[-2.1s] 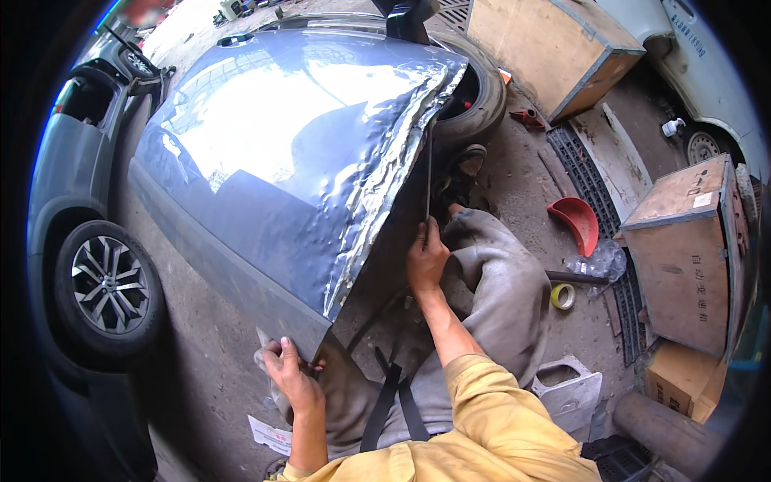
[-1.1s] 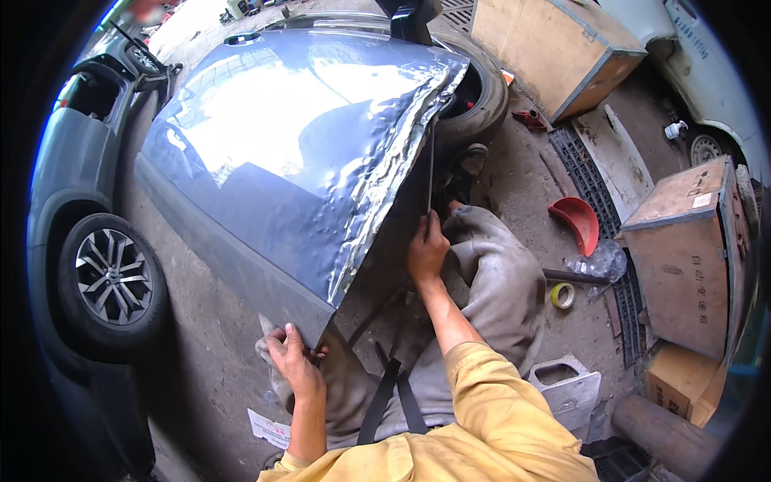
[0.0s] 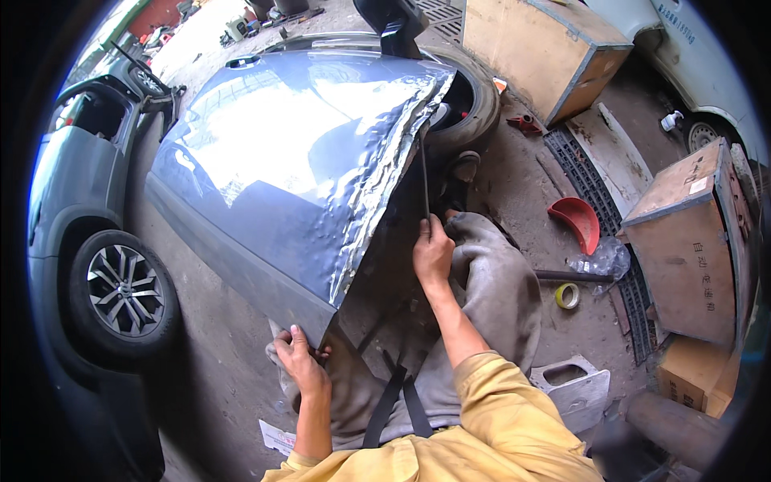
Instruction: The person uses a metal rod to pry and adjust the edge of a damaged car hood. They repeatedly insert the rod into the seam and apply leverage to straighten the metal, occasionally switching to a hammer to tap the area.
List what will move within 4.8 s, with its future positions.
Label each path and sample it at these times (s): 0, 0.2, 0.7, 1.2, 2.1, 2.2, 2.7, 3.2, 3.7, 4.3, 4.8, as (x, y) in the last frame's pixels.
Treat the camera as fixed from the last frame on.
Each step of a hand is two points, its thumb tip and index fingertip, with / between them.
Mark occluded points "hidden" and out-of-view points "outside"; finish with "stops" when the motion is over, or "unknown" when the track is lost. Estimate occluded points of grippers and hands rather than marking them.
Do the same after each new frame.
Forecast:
right hand: (426, 220)/(427, 213) (426, 216)/(426, 211) (435, 217)/(436, 211) (430, 218)/(429, 214) (432, 216)/(433, 208) (431, 215)/(434, 206) (437, 212)/(438, 205) (426, 217)/(431, 210) (422, 213)/(426, 206) (436, 206)/(435, 208) (437, 208)/(437, 209)

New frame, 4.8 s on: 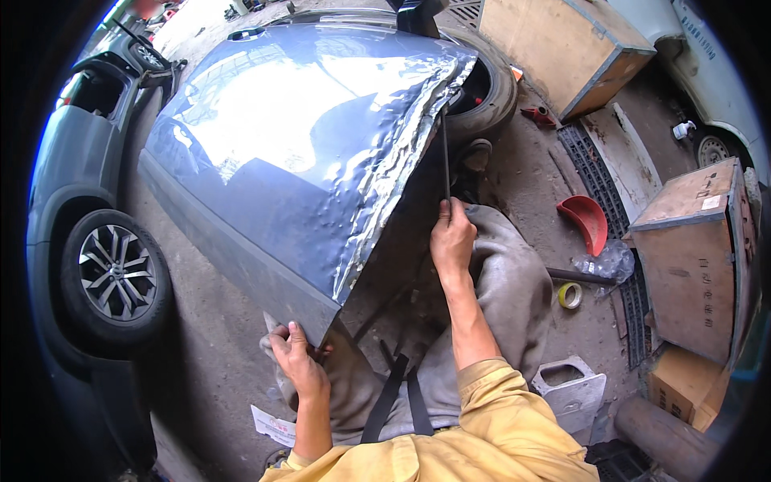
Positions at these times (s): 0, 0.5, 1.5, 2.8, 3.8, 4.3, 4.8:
long metal pry rod: (446, 169) (444, 172) (450, 220) (430, 211) (438, 193) (429, 197) (433, 190)
dented blue-gray car door: (304, 154) (305, 153) (311, 144) (308, 136) (301, 151) stops
left hand: (288, 324)/(291, 325) (285, 324)/(289, 326) (288, 330)/(291, 332) (299, 302)/(330, 281) (422, 152)/(416, 107) (417, 156)/(427, 118) (416, 143)/(412, 108)
right hand: (447, 200)/(446, 201) (444, 201)/(443, 202) (418, 257)/(421, 261) (411, 263)/(416, 268) (427, 246)/(431, 245) (413, 246)/(419, 242) (421, 244)/(426, 240)

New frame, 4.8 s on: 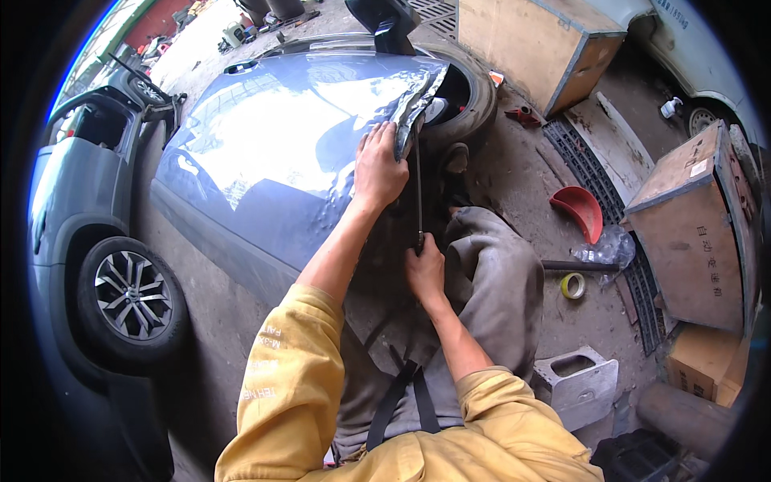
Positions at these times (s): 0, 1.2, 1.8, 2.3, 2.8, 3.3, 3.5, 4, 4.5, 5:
right hand: (413, 246)/(417, 242) (403, 237)/(409, 231) (403, 243)/(410, 236) (417, 239)/(422, 234) (405, 239)/(411, 232) (419, 239)/(426, 232) (423, 239)/(428, 234) (408, 238)/(414, 234) (425, 237)/(430, 233) (428, 241)/(433, 236)

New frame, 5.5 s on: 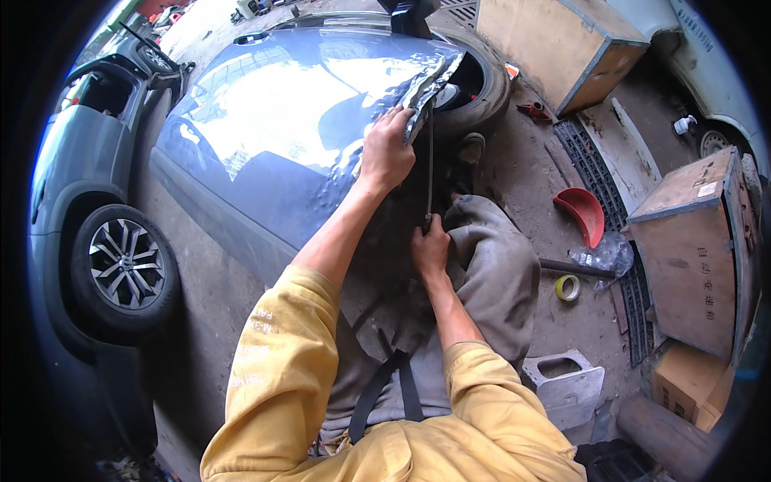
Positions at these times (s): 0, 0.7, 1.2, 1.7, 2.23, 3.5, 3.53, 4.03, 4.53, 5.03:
long metal pry rod: (430, 177) (433, 175) (424, 177) (431, 181) (445, 218) (442, 138) (449, 123) (467, 163) (479, 161) (456, 164)
dented blue-gray car door: (304, 151) (301, 152) (309, 149) (291, 163) (277, 161) (289, 141) (289, 139) (298, 139) (309, 117) (312, 123)
left hand: (402, 140)/(409, 111) (400, 141)/(408, 113) (405, 145)/(413, 119) (403, 133)/(404, 108) (293, 314)/(290, 304) (257, 312)/(266, 313) (255, 312)/(263, 314) (262, 323)/(271, 344) (400, 95)/(389, 78) (446, 110)/(437, 83)
right hand: (419, 226)/(426, 221) (429, 227)/(435, 223) (406, 224)/(413, 219) (414, 241)/(419, 236) (408, 276)/(409, 275) (450, 222)/(455, 220) (452, 219)/(457, 216) (459, 232)/(459, 232) (450, 219)/(449, 220) (430, 224)/(432, 225)

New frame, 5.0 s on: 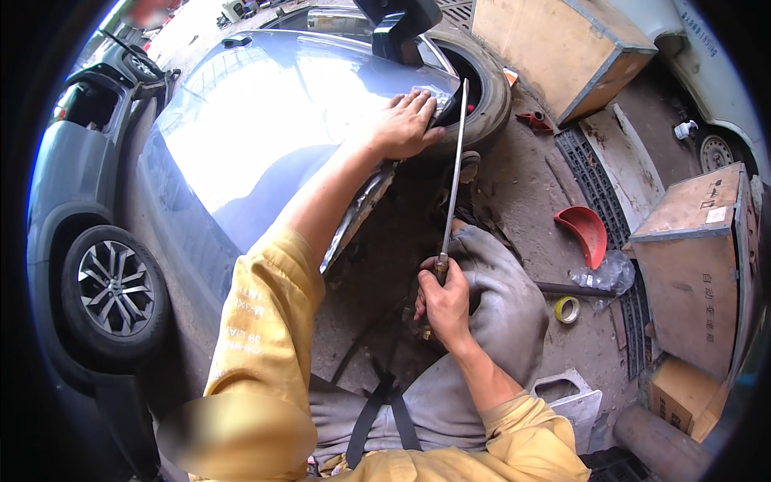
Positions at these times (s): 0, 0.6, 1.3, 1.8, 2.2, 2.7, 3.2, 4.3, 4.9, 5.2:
long metal pry rod: (453, 199) (408, 286) (382, 255) (378, 249) (368, 246) (394, 272) (382, 258) (377, 260) (392, 256) (389, 242)
dented blue-gray car door: (283, 157) (247, 199) (253, 194) (257, 191) (260, 187) (259, 191) (258, 200) (258, 185) stops
left hand: (440, 131)/(430, 96) (378, 185)/(367, 142) (370, 190)/(365, 145) (370, 191)/(365, 147) (368, 192)/(366, 151) (369, 190)/(365, 149) (384, 294)/(368, 258) (298, 310)/(279, 283) (309, 311)/(287, 281) (310, 282)/(306, 242)
right hand: (423, 271)/(424, 270) (398, 361)/(401, 356) (365, 315)/(374, 308) (357, 306)/(364, 302) (346, 300)/(353, 295) (378, 327)/(379, 325) (360, 317)/(364, 317) (356, 288)/(358, 296) (377, 317)/(386, 315) (374, 296)/(382, 302)

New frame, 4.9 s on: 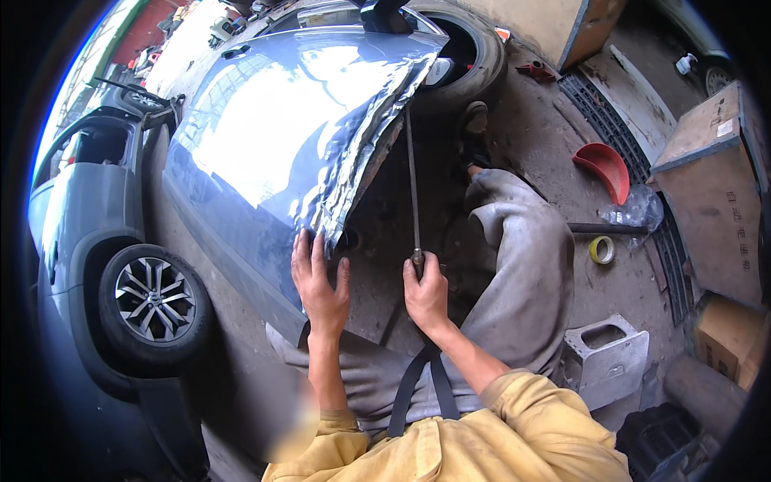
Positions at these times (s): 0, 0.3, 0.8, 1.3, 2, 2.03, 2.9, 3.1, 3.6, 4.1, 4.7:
long metal pry rod: (414, 199) (412, 192) (400, 194) (409, 192) (405, 192) (404, 193) (392, 193) (389, 194) (401, 218) (434, 288) (409, 281)
dented blue-gray car door: (282, 149) (280, 147) (285, 143) (284, 143) (286, 141) (285, 142) (278, 148) (277, 153) (274, 164) (252, 198) (261, 190)
left hand: (340, 260)/(317, 232) (339, 232)/(330, 192) (334, 234)/(332, 191) stops
right hand: (409, 260)/(418, 259) (405, 246)/(414, 252) (388, 247)/(396, 254) (400, 247)/(407, 256) (394, 245)/(399, 249) (392, 247)/(398, 252) (374, 240)/(381, 248) (370, 239)/(376, 245) (386, 281)/(395, 293) (423, 304)/(426, 309) (418, 282)/(429, 277)

